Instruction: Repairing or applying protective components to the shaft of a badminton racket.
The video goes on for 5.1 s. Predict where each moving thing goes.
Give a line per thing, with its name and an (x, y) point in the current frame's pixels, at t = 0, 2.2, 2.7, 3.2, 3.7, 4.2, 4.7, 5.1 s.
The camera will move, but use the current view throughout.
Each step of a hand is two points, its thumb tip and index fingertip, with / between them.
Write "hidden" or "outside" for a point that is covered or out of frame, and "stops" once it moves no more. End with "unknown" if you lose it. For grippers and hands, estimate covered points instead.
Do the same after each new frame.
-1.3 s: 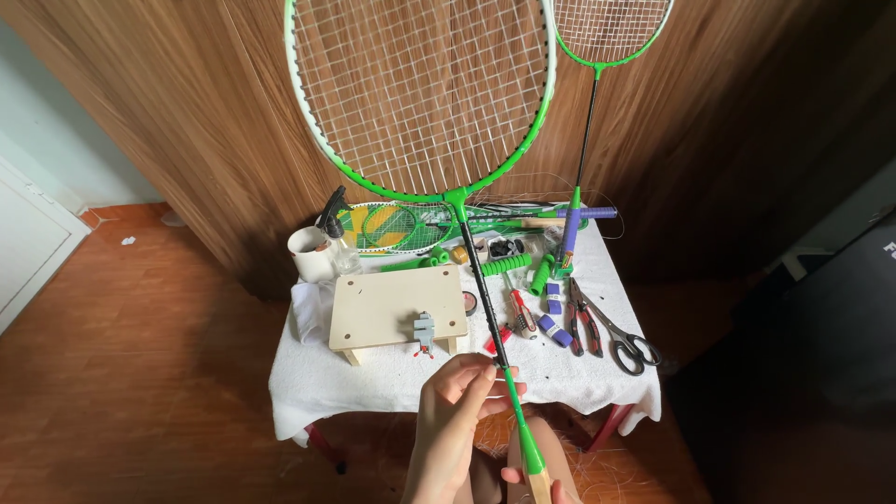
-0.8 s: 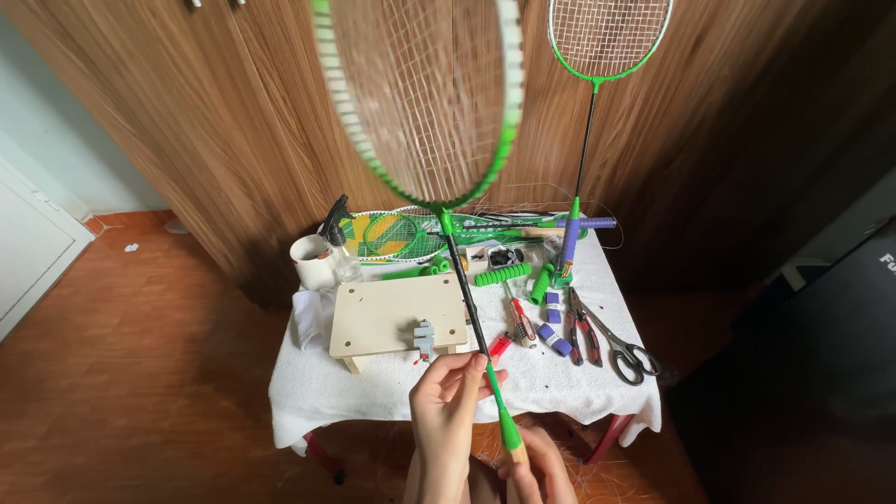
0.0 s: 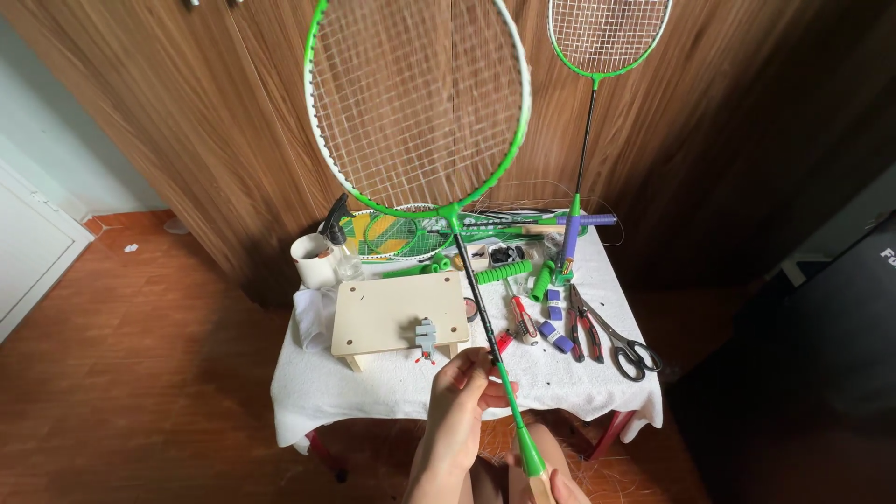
green and white badminton racket with bare wooden handle: (452, 218) hidden (467, 228) (459, 240) (456, 229) (476, 222) (458, 227) (431, 238)
strip of black tape: hidden (522, 368) (507, 380) (489, 366) (490, 364) (503, 358) (495, 362) (469, 371)
left hand: (483, 357)/(495, 359) (507, 389)/(508, 381) (510, 392)/(499, 362) (488, 372)/(496, 373) (477, 365)/(488, 365) (507, 385)/(503, 364) (497, 373)/(490, 369) (481, 370)/(481, 365)

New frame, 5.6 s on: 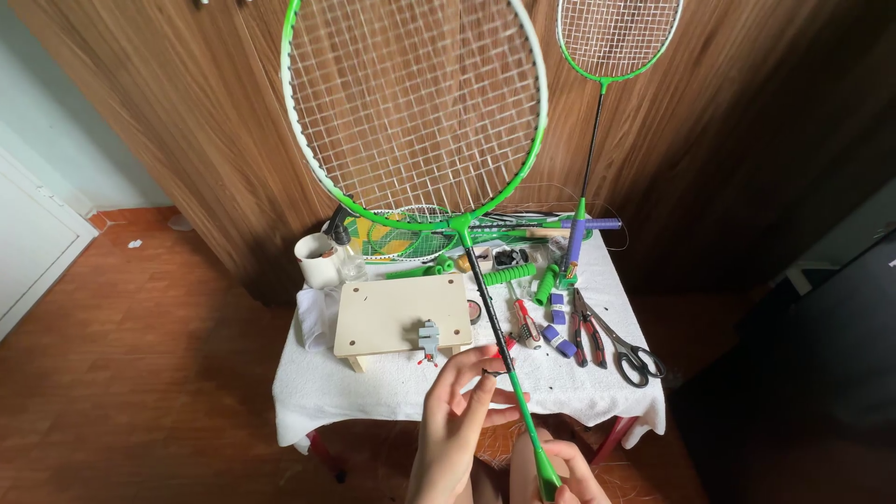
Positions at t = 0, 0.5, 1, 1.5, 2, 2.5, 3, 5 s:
green and white badminton racket with bare wooden handle: (462, 231) (449, 235) (442, 244) (451, 231) (469, 226) (462, 230) (458, 237) (581, 202)
strip of black tape: (493, 372) (491, 370) (513, 369) (507, 380) (515, 384) (507, 371) (504, 376) hidden
left hand: (490, 376)/(494, 350) (500, 382)/(489, 349) (501, 380)/(499, 361) (502, 382)/(494, 371) (507, 384)/(503, 371) (498, 376)/(496, 373) (496, 378)/(503, 381) (489, 388)/(475, 357)
right hand: (565, 486)/(537, 447) (548, 484)/(550, 447) (543, 467)/(562, 436) (553, 481)/(550, 446) (575, 491)/(553, 457) (563, 490)/(541, 456) (544, 473)/(522, 435) (617, 489)/(585, 456)

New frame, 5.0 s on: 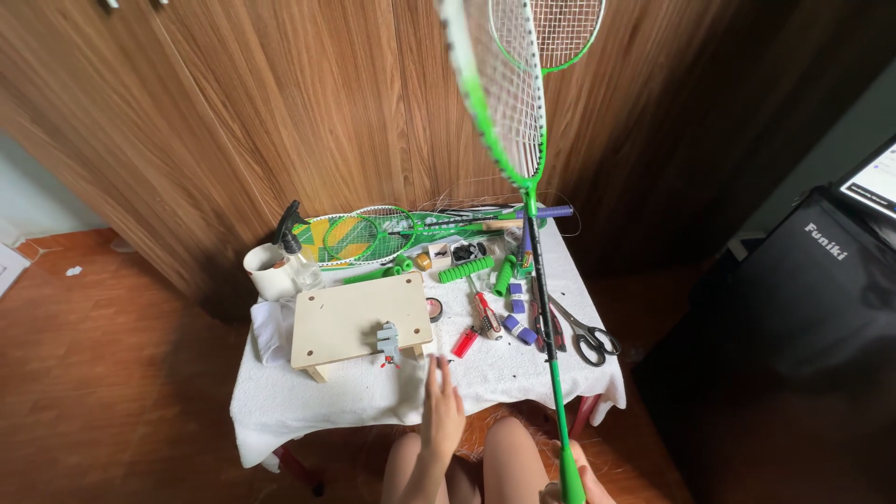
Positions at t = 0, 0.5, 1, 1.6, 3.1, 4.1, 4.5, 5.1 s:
green and white badminton racket with bare wooden handle: (529, 196) (454, 208) (493, 199) (509, 209) (418, 238) (415, 234) (420, 231) (401, 250)
strip of black tape: hidden (493, 338) (467, 364) (450, 364) stops
left hand: (455, 385)/(439, 356) (476, 356)/(485, 333) (446, 356)/(452, 341) (444, 364)/(437, 360) (474, 377)/(476, 358) (487, 411)/(463, 378) (463, 396)/(460, 379) (468, 394)/(457, 383)
right hand: (582, 468)/(552, 441) (533, 468)/(541, 427) (546, 468)/(557, 428) (559, 469)/(563, 430) (524, 468)/(538, 435) (507, 495)/(516, 458) (504, 498)/(510, 458) (503, 486)/(510, 450)

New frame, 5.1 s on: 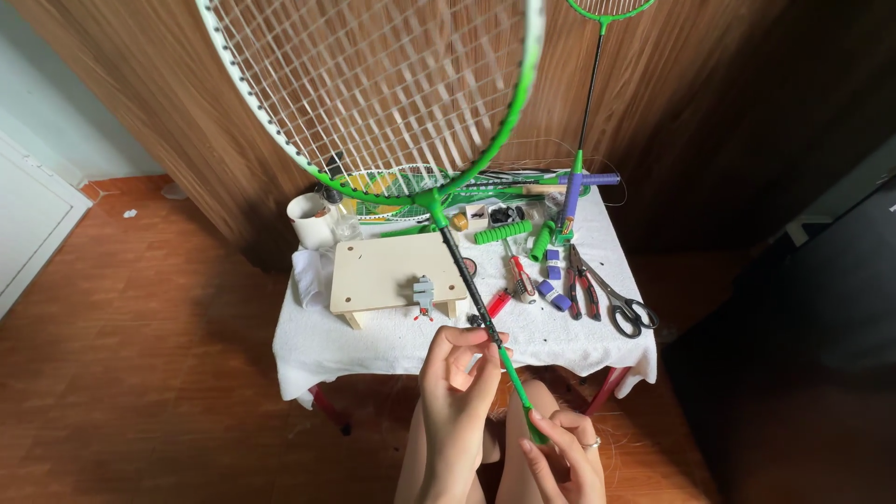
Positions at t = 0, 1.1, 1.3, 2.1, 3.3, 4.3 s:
green and white badminton racket with bare wooden handle: (434, 209) (422, 222) (431, 217) (427, 216) (484, 187) (526, 212)
left hand: (497, 353)/(485, 342) (499, 349)/(493, 331) (499, 350)/(495, 328) (503, 342)/(491, 339) (533, 360)/(543, 345) (511, 358)/(517, 366)
right hand: (523, 447)/(533, 414) (537, 432)/(548, 408) (536, 430)/(545, 405) (533, 422)/(548, 388) (523, 452)/(529, 401) (516, 331)/(506, 330)

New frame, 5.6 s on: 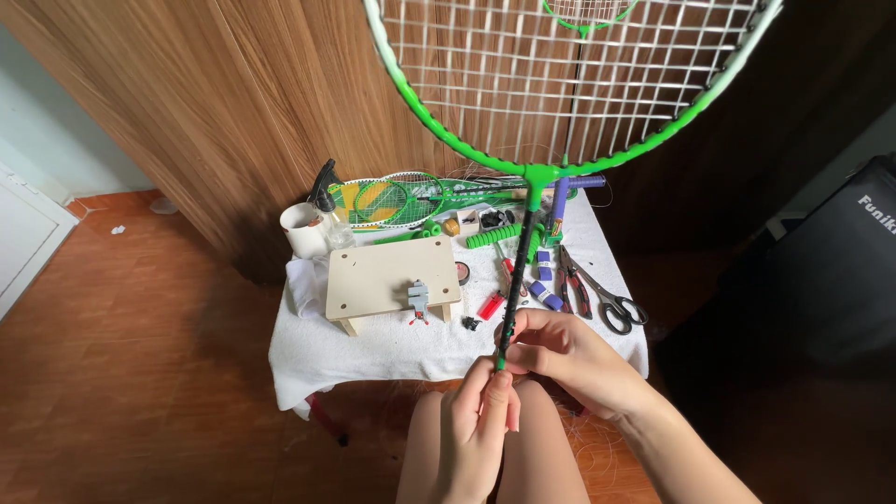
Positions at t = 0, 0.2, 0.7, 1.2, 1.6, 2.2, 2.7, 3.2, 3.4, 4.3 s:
green and white badminton racket with bare wooden handle: (536, 185) (534, 180) (541, 186) (532, 195) (493, 184) (447, 173) (419, 191) (418, 198) (426, 193) (407, 201)
left hand: (503, 371)/(523, 379) (507, 373)/(527, 376) (503, 364)/(507, 370) (503, 363)/(511, 357) (493, 363)/(509, 371) (483, 343)/(467, 308) (481, 338)/(471, 326) (482, 341)/(465, 340) (484, 345)/(475, 332) (487, 344)/(467, 339)
right hand: (508, 353)/(499, 350) (509, 352)/(508, 354) (509, 344)/(505, 348) (505, 342)/(498, 344) (509, 342)/(501, 347) (501, 427)/(511, 390) (503, 424)/(525, 389) (500, 439)/(513, 406) (500, 438)/(511, 406) (514, 444)/(522, 410)

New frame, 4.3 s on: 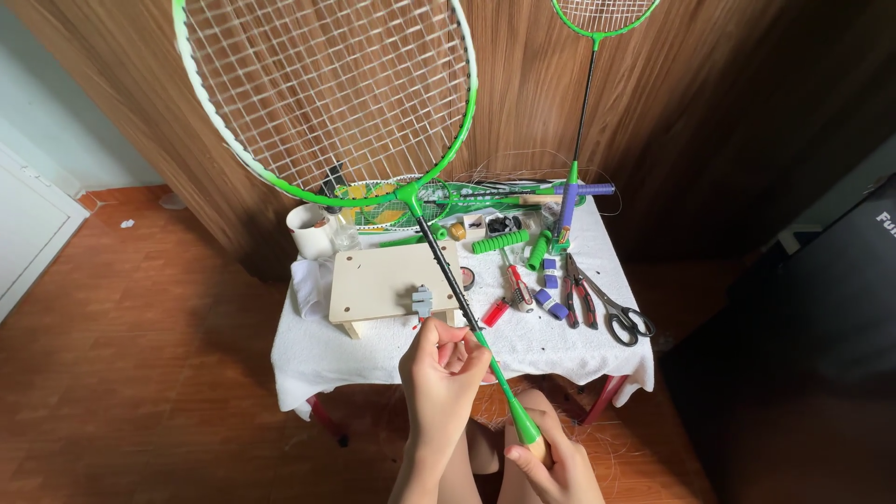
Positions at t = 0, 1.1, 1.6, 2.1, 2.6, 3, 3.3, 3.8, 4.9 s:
green and white badminton racket with bare wooden handle: (412, 202) (411, 202) (414, 206) (436, 194) (421, 191) (414, 196) (427, 188) (458, 166) (497, 175)
left hand: (486, 348)/(466, 342) (486, 343)/(465, 344) (480, 347)/(462, 345) (480, 352)/(481, 332) (457, 328)/(457, 333) (453, 324)/(455, 327) (468, 333)/(462, 330) (502, 369)/(528, 355) (506, 403)/(511, 406)
right hand: (511, 449)/(521, 415) (506, 440)/(531, 398) (517, 458)/(511, 433) (532, 460)/(505, 449) (496, 459)/(491, 435) (537, 453)/(493, 458) (528, 453)/(494, 448) (512, 469)/(499, 432) (507, 364)/(499, 356)

